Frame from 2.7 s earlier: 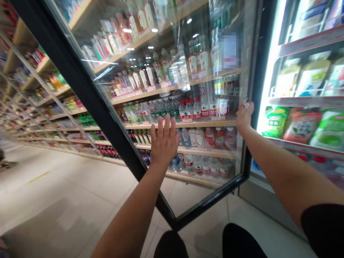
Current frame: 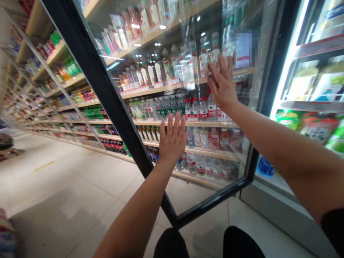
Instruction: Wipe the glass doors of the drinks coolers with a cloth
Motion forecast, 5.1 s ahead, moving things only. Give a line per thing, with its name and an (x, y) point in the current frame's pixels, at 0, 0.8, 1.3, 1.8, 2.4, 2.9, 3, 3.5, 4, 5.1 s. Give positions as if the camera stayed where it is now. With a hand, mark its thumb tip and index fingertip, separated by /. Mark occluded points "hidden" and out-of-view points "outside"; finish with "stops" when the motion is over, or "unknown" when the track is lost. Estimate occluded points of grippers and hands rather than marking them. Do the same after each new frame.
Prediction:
small crumpled whitish cloth: (218, 67) (228, 111) (224, 101) (233, 113) (215, 128) (208, 122) (208, 114) (237, 103) (222, 133) (244, 107)
right hand: (215, 76)/(214, 61) (223, 115)/(224, 99) (219, 111)/(221, 95) (229, 119)/(234, 104) (212, 129)/(213, 116) (203, 127)/(198, 113) (204, 123)/(199, 109) (231, 107)/(236, 93) (218, 134)/(218, 120) (242, 108)/(247, 97)

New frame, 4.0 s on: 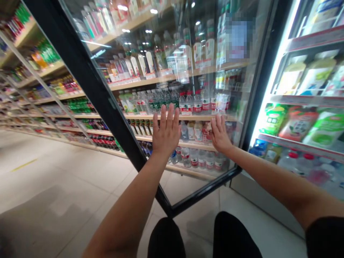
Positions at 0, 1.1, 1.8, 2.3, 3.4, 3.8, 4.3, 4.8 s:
small crumpled whitish cloth: (214, 125) (237, 100) (229, 77) (221, 52) (242, 66) (239, 84) (235, 105) (214, 125)
right hand: (211, 127)/(211, 113) (234, 102)/(239, 90) unknown

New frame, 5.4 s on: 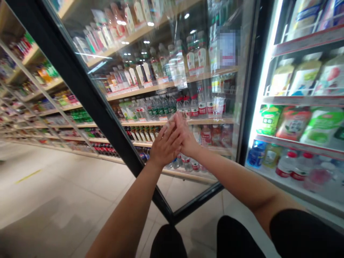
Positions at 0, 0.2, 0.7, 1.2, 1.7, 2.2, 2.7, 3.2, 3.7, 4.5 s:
small crumpled whitish cloth: (175, 122) (180, 124) (166, 104) (154, 123) (160, 127) (172, 118) (135, 99) (178, 131) (192, 122) (166, 86)
left hand: (181, 144)/(185, 130) (181, 141)/(185, 129) (176, 117)/(172, 99) (162, 135)/(165, 119) (163, 141)/(165, 125) (171, 132)/(178, 117) (151, 113)/(137, 93) (175, 142)/(186, 131) (187, 129)/(199, 119) (172, 104)/(177, 85)
right hand: (173, 133)/(177, 113) (188, 131)/(193, 111) (197, 129)/(200, 114) stops

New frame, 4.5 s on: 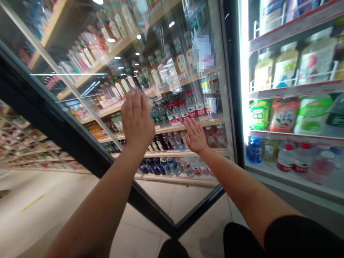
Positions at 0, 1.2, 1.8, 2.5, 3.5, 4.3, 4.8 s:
small crumpled whitish cloth: (140, 101) (177, 137) (169, 123) (179, 104) (180, 120) (218, 103) (191, 95)
left hand: (151, 117)/(151, 99) (151, 137)/(145, 119) (156, 136)/(149, 118) stops
right hand: (186, 135)/(183, 122) (180, 141)/(170, 132) (168, 134)/(163, 119) (176, 110)/(176, 92) (179, 120)/(178, 105) (217, 101)/(220, 91) (190, 98)/(188, 81)

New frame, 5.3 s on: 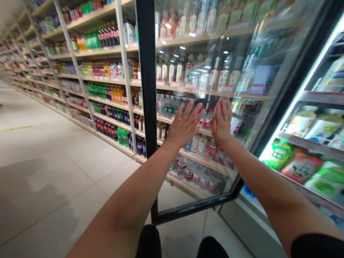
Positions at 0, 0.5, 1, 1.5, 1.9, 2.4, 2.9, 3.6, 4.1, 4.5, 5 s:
small crumpled whitish cloth: (220, 110) (211, 114) (221, 122) (227, 128) (238, 125) (251, 132) (235, 123) (222, 107) (204, 105) (196, 114) (177, 106)
left hand: (198, 128)/(205, 110) (199, 128)/(207, 110) (198, 128)/(205, 110) (196, 128)/(204, 110) (196, 126)/(205, 109) (196, 126)/(204, 109) (196, 127)/(205, 110) (198, 128)/(206, 110) (201, 131)/(202, 112) (197, 129)/(207, 117) (182, 124)/(184, 106)
right hand: (216, 117)/(220, 100) (207, 121)/(209, 104) (216, 127)/(221, 112) (223, 130)/(227, 116) (235, 129)/(242, 116) (251, 130)/(258, 122) (231, 125)/(239, 111) (214, 115)/(218, 98) (194, 118)/(196, 101) (213, 124)/(220, 109) (211, 130)/(212, 118)

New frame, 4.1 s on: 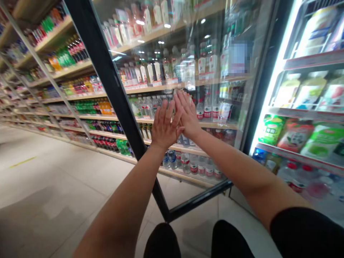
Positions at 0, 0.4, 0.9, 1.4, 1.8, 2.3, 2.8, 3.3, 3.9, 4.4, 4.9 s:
small crumpled whitish cloth: (182, 100) (177, 111) (153, 108) (154, 117) (168, 112) (176, 109) (167, 107) (155, 118) (167, 100) (164, 104) (173, 112)
left hand: (185, 127)/(181, 108) (182, 126)/(188, 112) (164, 125)/(161, 107) (167, 133)/(161, 116) (175, 129)/(178, 111) (180, 125)/(186, 109) (176, 127)/(180, 109) (166, 133)/(163, 114) (177, 120)/(177, 99) (175, 126)/(176, 107) (180, 129)/(184, 111)
right hand: (176, 115)/(173, 98) (197, 116)/(200, 100) (197, 123)/(197, 110) stops

